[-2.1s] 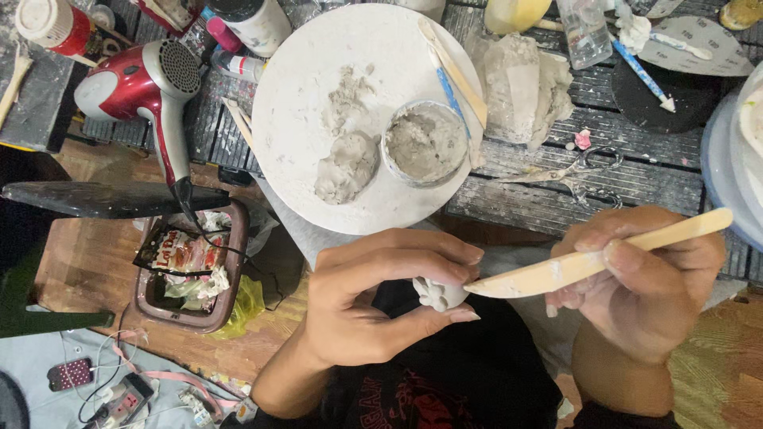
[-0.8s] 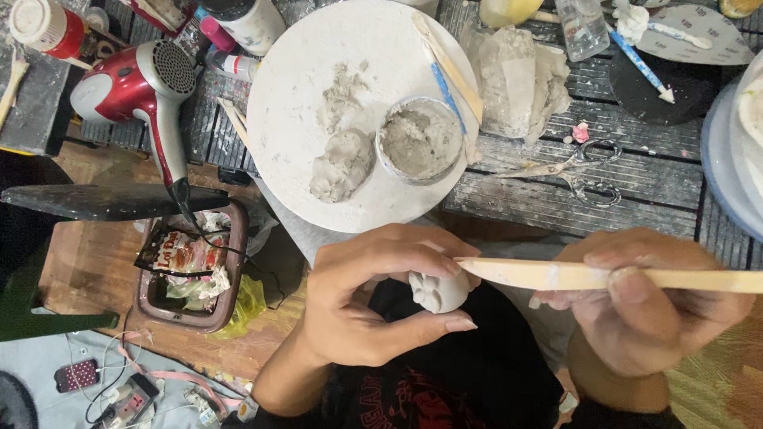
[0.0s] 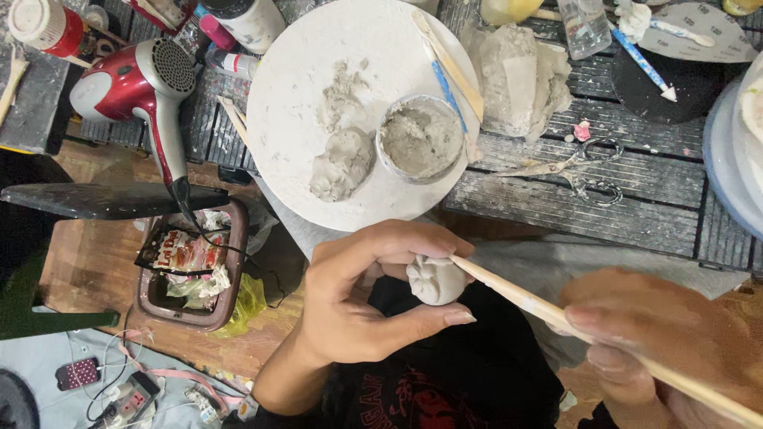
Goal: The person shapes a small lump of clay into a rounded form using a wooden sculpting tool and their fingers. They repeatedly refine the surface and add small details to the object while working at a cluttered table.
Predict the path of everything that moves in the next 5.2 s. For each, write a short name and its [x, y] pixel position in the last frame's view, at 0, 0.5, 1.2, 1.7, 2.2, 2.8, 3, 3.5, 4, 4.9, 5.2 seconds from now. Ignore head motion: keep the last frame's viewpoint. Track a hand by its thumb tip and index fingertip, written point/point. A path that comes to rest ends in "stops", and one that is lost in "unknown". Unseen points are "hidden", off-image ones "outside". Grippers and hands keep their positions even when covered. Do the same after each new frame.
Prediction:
small rounded clay figure: [436, 279] [440, 288] [444, 289] [450, 304] [446, 310] [444, 313] [445, 312] [437, 330] [433, 332] [442, 352] [444, 332]
wooden sculpting knife: [608, 343] [612, 319] [606, 341] [618, 327] [614, 328] [614, 356] [623, 363] [592, 397] [574, 412] [612, 354] [618, 378]
left hand: [459, 316]/[442, 250] [464, 324]/[447, 261] [471, 314]/[457, 260] [474, 330]/[463, 279] [470, 335]/[460, 284] [466, 342]/[458, 284] [464, 344]/[447, 308] [459, 356]/[447, 349] [459, 353]/[443, 347] [475, 373]/[471, 325] [463, 368]/[456, 310]
right hand: [589, 344]/[584, 316] [662, 322]/[628, 299] [603, 369]/[590, 334] [665, 360]/[636, 329] [647, 352]/[624, 319] [642, 383]/[625, 361] [668, 384]/[634, 363] [608, 413]/[608, 391] [565, 420]/[569, 398] [657, 347]/[603, 330] [616, 418]/[608, 388]

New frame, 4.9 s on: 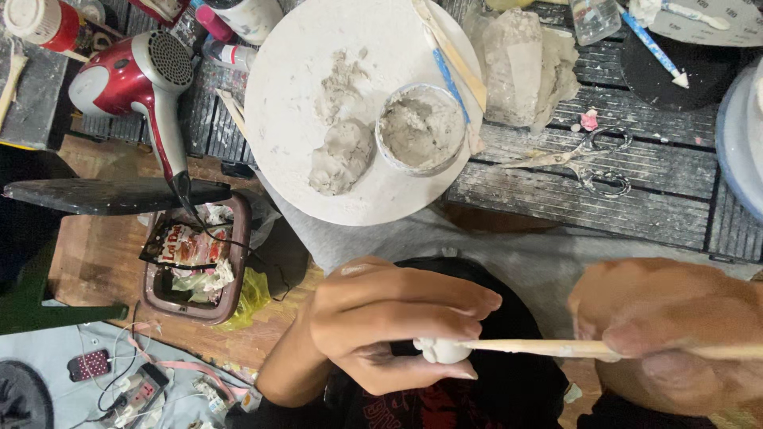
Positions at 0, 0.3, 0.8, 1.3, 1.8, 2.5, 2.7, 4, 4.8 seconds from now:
small rounded clay figure: [442, 348] [445, 327] [444, 312] [445, 301] [443, 305] [431, 248] [431, 257] [431, 276] [437, 264]
wooden sculpting knife: [620, 350] [626, 374] [616, 347] [630, 336] [618, 345] [611, 300] [592, 311] [592, 335] [608, 268]
left hand: [477, 370]/[473, 321] [464, 364]/[458, 306] [461, 359]/[459, 280] [461, 346]/[460, 275] [458, 347]/[453, 282] [440, 283]/[437, 239] [431, 281]/[435, 248] [445, 315]/[442, 275] [458, 307]/[453, 245]
right hand: [668, 343]/[610, 326] [623, 415]/[615, 385] [651, 360]/[615, 343] [656, 364]/[624, 346] [634, 355]/[612, 330] [617, 322]/[627, 294] [595, 318]/[588, 291] [628, 355]/[580, 326] [626, 279]/[610, 264]

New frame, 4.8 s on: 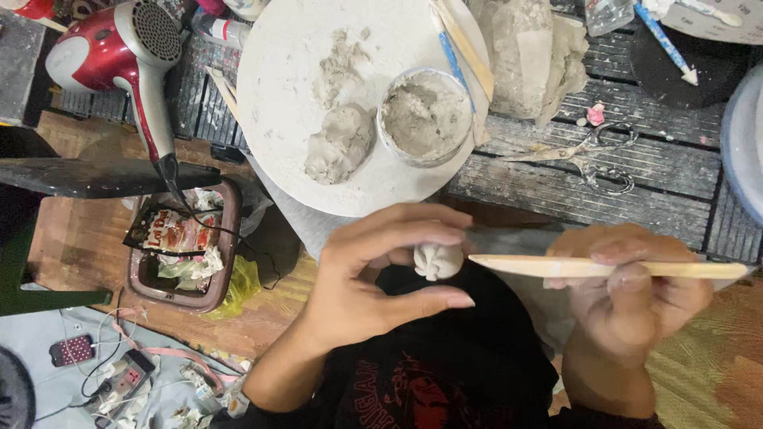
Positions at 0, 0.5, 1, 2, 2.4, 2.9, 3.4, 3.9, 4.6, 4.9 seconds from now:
small rounded clay figure: [438, 260] [433, 276] [437, 262] [433, 252] [433, 252] [429, 239] [428, 243] [429, 246] [433, 257] [436, 256]
wooden sculpting knife: [608, 268] [610, 339] [588, 325] [571, 335] [566, 336] [557, 337] [540, 338] [555, 344] [573, 348] [620, 349]
left hand: [457, 304]/[455, 242] [457, 304]/[447, 246] [460, 299]/[460, 231] [452, 283]/[457, 217] [455, 283]/[457, 215] [453, 262]/[437, 198] [448, 261]/[431, 201] [455, 264]/[435, 204] [458, 284]/[445, 210] [457, 299]/[445, 234]
right hand: [625, 279]/[610, 264] [612, 349]/[603, 323] [576, 341]/[584, 309] [545, 355]/[550, 329] [547, 360]/[551, 335] [528, 346]/[526, 325] [522, 350]/[527, 338] [531, 357]/[541, 344] [565, 373]/[559, 345] [615, 374]/[627, 345]

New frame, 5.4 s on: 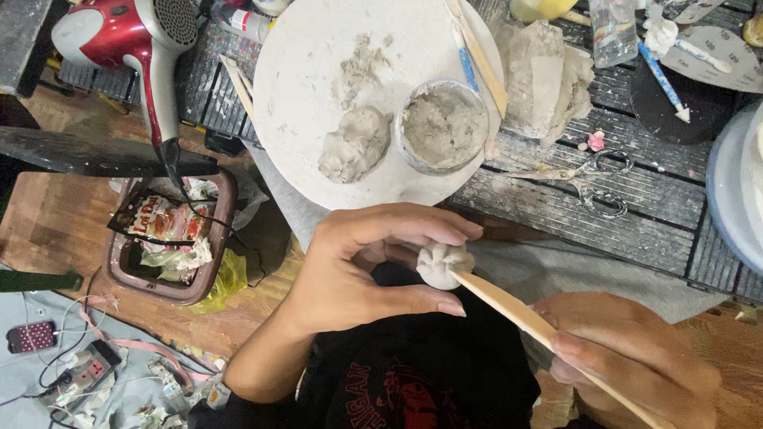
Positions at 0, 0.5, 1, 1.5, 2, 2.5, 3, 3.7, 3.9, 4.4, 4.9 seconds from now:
small rounded clay figure: [445, 266] [448, 268] [447, 268] [448, 275] [446, 276] [444, 282] [449, 285] [447, 255] [449, 197] [453, 161] [456, 164]
wooden sculpting knife: [560, 346] [549, 359] [552, 349] [565, 359] [560, 382] [571, 371] [574, 373] [532, 353] [590, 322] [548, 269] [535, 271]
left hand: [450, 305]/[460, 236] [452, 311]/[460, 235] [448, 315]/[462, 235] [452, 327]/[463, 242] [449, 330]/[457, 245] [449, 334]/[458, 254] [440, 335]/[461, 253] [440, 292]/[451, 222] [453, 229]/[455, 169] [445, 184]/[438, 139] [452, 200]/[444, 148]
right hand: [553, 363]/[569, 335] [536, 381]/[549, 358] [532, 371]/[546, 349] [555, 387]/[557, 352] [559, 397]/[548, 371] [558, 395]/[552, 361] [545, 397]/[554, 365] [521, 371]/[533, 352] [560, 338]/[583, 325] [529, 274]/[551, 262] [505, 276]/[529, 267]

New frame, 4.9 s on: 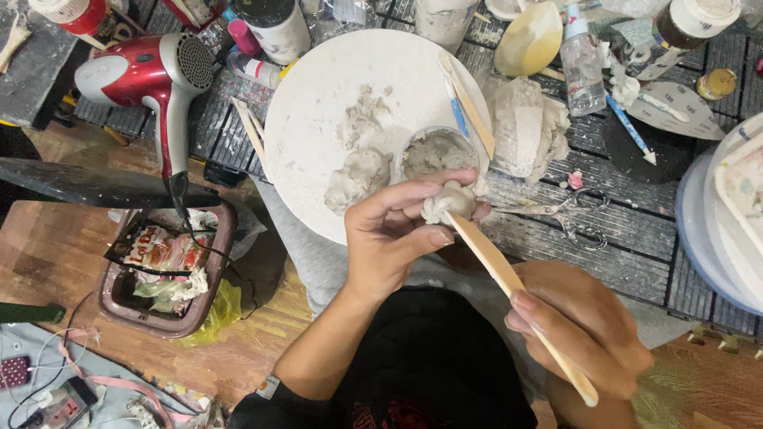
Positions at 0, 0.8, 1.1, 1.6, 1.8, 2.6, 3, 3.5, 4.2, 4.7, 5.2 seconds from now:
small rounded clay figure: [449, 204] [450, 221] [449, 220] [457, 233] [459, 240] [463, 256] [468, 246] [463, 240] [464, 243] [466, 259] [470, 259]
wooden sculpting knife: [522, 302] [538, 335] [522, 323] [533, 322] [526, 321] [544, 338] [554, 358] [548, 344] [598, 333] [575, 307] [596, 308]
left hand: [446, 235]/[438, 190] [444, 259]/[438, 216] [445, 259]/[435, 213] [453, 259]/[457, 196] [450, 261]/[461, 203] [449, 274]/[472, 219] [444, 271]/[461, 219] [463, 282]/[448, 224] [462, 287]/[450, 225] [465, 314]/[454, 255] [464, 305]/[459, 259]
right hand: [495, 306]/[517, 297] [518, 343]/[542, 331] [493, 327]/[514, 319] [513, 328]/[534, 318] [506, 333]/[523, 321] [523, 345]/[539, 334] [536, 369]/[546, 347] [539, 346]/[553, 318] [607, 355]/[596, 324] [599, 312]/[574, 297] [624, 316]/[595, 298]

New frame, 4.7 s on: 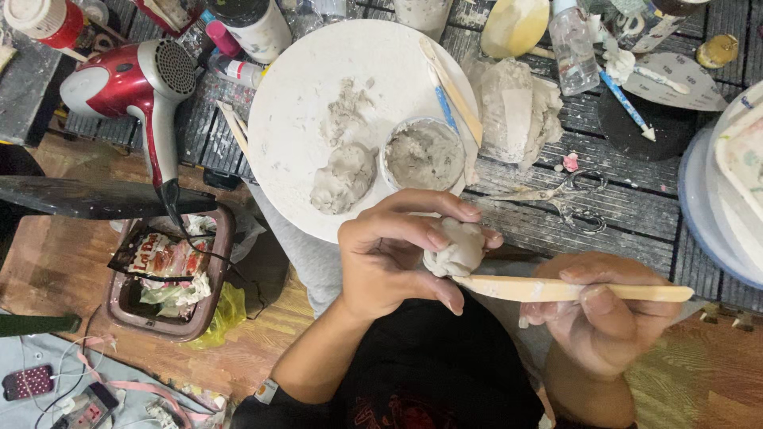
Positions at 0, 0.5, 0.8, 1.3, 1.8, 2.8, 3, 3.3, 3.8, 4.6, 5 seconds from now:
small rounded clay figure: [454, 248] [457, 247] [458, 247] [462, 252] [465, 259] [468, 273] [469, 274] [468, 276] [467, 278] [465, 287] [469, 288]
wooden sculpting knife: [573, 291] [596, 291] [586, 288] [588, 282] [613, 282] [608, 291] [602, 291] [596, 286] [601, 295] [606, 307] [601, 293]
left hand: [456, 304]/[441, 244] [454, 295]/[445, 248] [457, 300]/[457, 246] [463, 305]/[463, 241] [469, 309]/[470, 232] [467, 319]/[474, 247] [470, 321]/[474, 250] [467, 323]/[475, 254] [469, 329]/[468, 257] [460, 337]/[470, 261] [464, 335]/[475, 261]
right hand: [598, 295]/[573, 281] [625, 298]/[594, 281] [615, 295]/[588, 275] [614, 284]/[589, 270] [637, 281]/[609, 267] [635, 287]/[614, 273] [626, 292]/[608, 276] [626, 286]/[609, 275] [623, 297]/[610, 284] [598, 311]/[610, 299] [634, 292]/[606, 280]

